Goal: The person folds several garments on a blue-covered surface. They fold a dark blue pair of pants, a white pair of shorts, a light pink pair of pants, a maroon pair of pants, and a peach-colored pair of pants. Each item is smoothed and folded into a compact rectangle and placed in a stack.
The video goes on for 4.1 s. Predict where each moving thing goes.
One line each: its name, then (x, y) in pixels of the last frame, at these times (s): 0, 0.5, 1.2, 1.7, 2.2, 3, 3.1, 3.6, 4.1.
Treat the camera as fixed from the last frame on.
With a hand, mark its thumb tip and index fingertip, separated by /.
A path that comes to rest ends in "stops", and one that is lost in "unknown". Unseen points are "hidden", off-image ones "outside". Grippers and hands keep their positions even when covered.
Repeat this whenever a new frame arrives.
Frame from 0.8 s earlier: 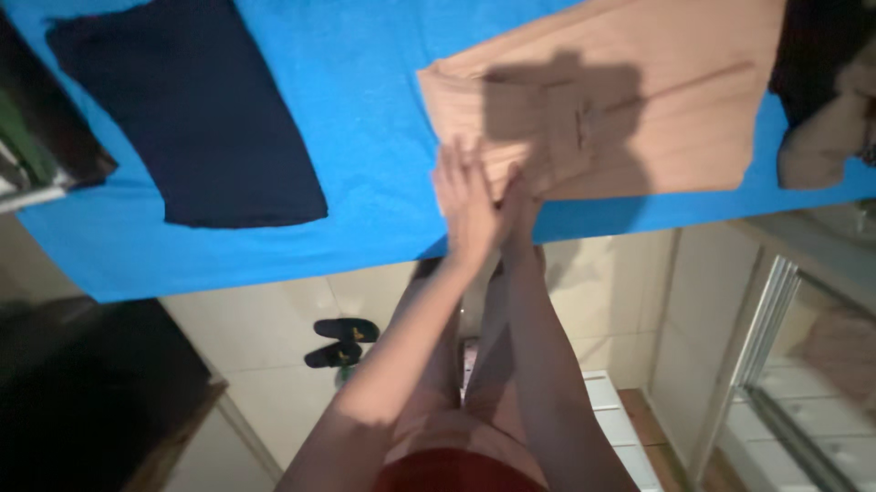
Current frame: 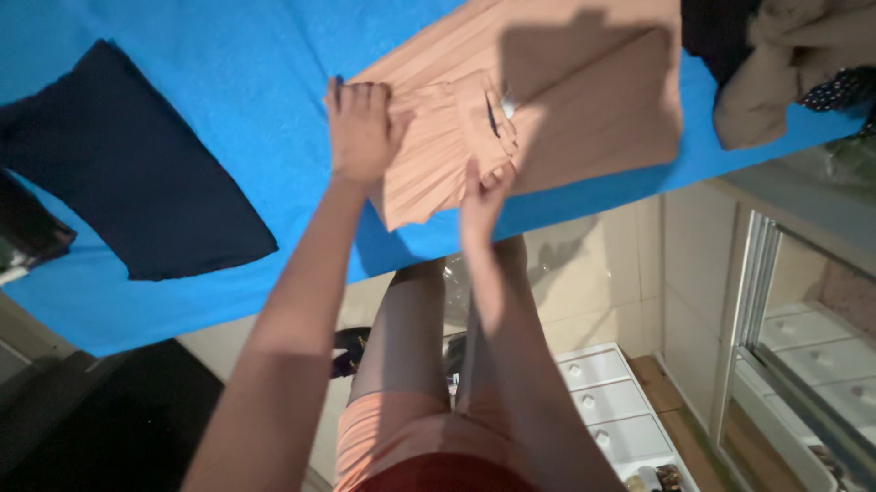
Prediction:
peach-colored pants: (513, 109) (515, 121) (489, 153) (540, 133) (560, 107) (535, 103) (527, 100) (536, 139) (493, 50)
left hand: (412, 113)/(384, 94) (365, 107)/(376, 79) (338, 171)/(337, 143) (499, 98)/(491, 84) (533, 56)/(524, 12) (477, 82)/(434, 55) (490, 122)/(437, 103) (508, 167)/(477, 162) (445, 122)/(387, 103)
right hand: (470, 161)/(498, 148) (390, 232)/(418, 182) (407, 254)/(410, 223) (547, 214)/(552, 201) (607, 154)/(617, 150) (582, 111)/(619, 76) (592, 111)/(624, 91) (593, 153)/(595, 141) (592, 103)/(600, 51)

